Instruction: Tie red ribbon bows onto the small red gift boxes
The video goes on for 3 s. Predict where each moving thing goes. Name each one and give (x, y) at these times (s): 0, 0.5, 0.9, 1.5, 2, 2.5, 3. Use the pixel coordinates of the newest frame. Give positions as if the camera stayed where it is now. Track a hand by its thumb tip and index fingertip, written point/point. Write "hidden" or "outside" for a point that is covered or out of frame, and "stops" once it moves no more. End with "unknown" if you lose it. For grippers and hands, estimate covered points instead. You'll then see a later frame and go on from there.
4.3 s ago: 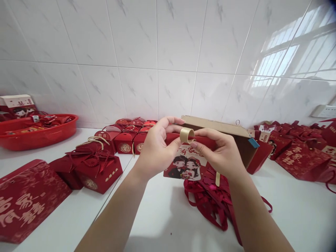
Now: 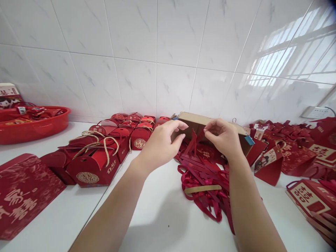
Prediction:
dark red ribbon strap: (195, 141) (199, 143) (188, 161) (184, 146) (182, 144) (180, 145) (181, 147)
small gold fastener pin: hidden hidden (208, 131) (207, 145) (209, 143) (214, 139) (212, 143)
left hand: (184, 135)/(189, 130) (188, 145)/(194, 144) (205, 136)/(204, 132) (206, 150)/(205, 151) (198, 143)/(205, 143) (201, 146)/(203, 134) (205, 147)/(208, 146)
right hand: (207, 132)/(206, 131) (208, 130)/(212, 128) (204, 134)/(206, 124) (201, 159)/(210, 155) (205, 149)/(209, 141) (212, 144)/(214, 136) (209, 148)/(210, 142)

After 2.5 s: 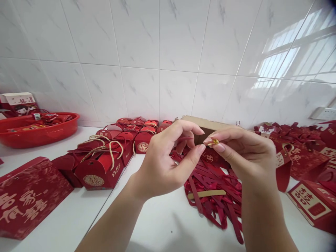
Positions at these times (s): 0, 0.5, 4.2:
dark red ribbon strap: (181, 148) (182, 150) (166, 129)
left hand: (202, 149)/(204, 137) (206, 150)/(209, 149) (178, 133)/(176, 124)
right hand: (213, 147)/(214, 139) (210, 151)/(210, 145) (292, 160)/(288, 167)

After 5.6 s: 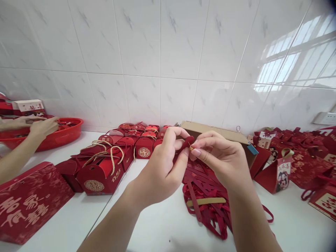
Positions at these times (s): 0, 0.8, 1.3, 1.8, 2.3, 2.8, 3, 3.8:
red floral gift box with gold characters: (32, 202) (32, 202) hidden hidden (178, 148) (197, 149) (196, 149) (197, 146)
dark red ribbon strap: (187, 142) (202, 154) (216, 165) (224, 188) (188, 168) (186, 156) (187, 156) (193, 153)
small gold fastener pin: (192, 148) hidden hidden (246, 160) (192, 148) (194, 141) (196, 141) hidden
left hand: (189, 150)/(191, 144) (181, 177)/(198, 152) unknown
right hand: (193, 152)/(193, 149) (191, 157)/(193, 151) (234, 141)/(237, 136) (246, 161)/(241, 161) (189, 157)/(192, 157) (194, 148)/(189, 147) (196, 147)/(194, 148) (204, 147)/(206, 147)

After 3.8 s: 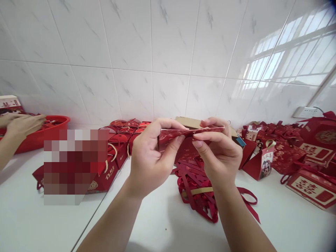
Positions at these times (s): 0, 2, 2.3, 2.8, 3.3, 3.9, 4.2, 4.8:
red floral gift box with gold characters: (188, 138) (184, 148) (185, 148) (188, 148) (191, 149) stops
dark red ribbon strap: (185, 146) (150, 162) (165, 173) (170, 169) (169, 163) (168, 158) (169, 160) (174, 176)
left hand: (184, 139)/(185, 132) (137, 141)/(140, 134) (168, 158)/(188, 154) (179, 158)/(195, 149) (179, 155)/(192, 145) (179, 151)/(189, 142) (182, 153)/(194, 144) (175, 168)/(200, 157)
right hand: (195, 140)/(196, 139) (189, 164)/(207, 164) (187, 167)/(204, 167) (190, 165)/(209, 163) (191, 165)/(210, 162) (189, 163)/(209, 158) (190, 162)/(208, 157) (190, 165)/(209, 161)

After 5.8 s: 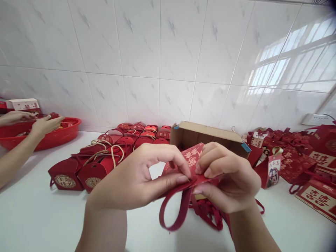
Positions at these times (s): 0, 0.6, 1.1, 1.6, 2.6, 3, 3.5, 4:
red floral gift box with gold characters: (190, 163) (190, 171) (190, 159) (182, 162) (180, 154) (161, 146) (163, 145) (168, 148)
dark red ribbon strap: (176, 209) (180, 155) (184, 129) (181, 127) (185, 126) (157, 113) (157, 113) (165, 116)
left hand: (187, 177)/(190, 182) (177, 149)/(184, 151) (194, 136)/(187, 127) (186, 136)/(181, 122) (182, 136)/(181, 120) (162, 125)/(154, 107) (164, 125)/(152, 105) (170, 127)/(160, 107)
right hand: (192, 187)/(208, 184) (192, 158)/(200, 149) (195, 137)/(202, 135) (192, 135)/(196, 132) (192, 141)/(192, 141) (263, 161)/(264, 162) (296, 181)/(295, 183) (297, 182)/(295, 183)

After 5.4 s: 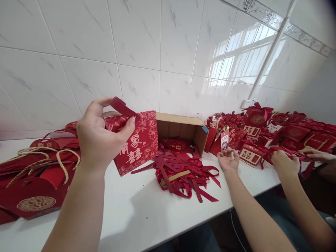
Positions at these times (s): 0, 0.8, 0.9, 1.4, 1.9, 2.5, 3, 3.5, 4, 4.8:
red floral gift box with gold characters: (135, 142) (134, 142) (134, 142) (135, 143) (135, 143) (134, 144) (129, 143) (119, 139) (117, 138) (116, 139)
dark red ribbon strap: (122, 107) (121, 107) (121, 107) (122, 108) (126, 109) (124, 109) (115, 106) (100, 102) (92, 100) (92, 99)
left hand: (133, 120)/(116, 97) (132, 119)/(116, 98) (133, 120)/(115, 98) (132, 120)/(115, 99) (134, 121)/(119, 100) (134, 122)/(119, 99) (127, 120)/(107, 96) (115, 115)/(93, 92) (112, 113)/(87, 92) (111, 115)/(87, 91)
right hand: (233, 150)/(232, 151) (234, 149)/(232, 150) (234, 149)/(232, 150) (234, 149)/(233, 151) (232, 148)/(232, 149) (238, 146)/(235, 144) (238, 142)/(234, 139) (176, 146)/(174, 146) (170, 154)/(167, 153) (182, 147)/(178, 143)

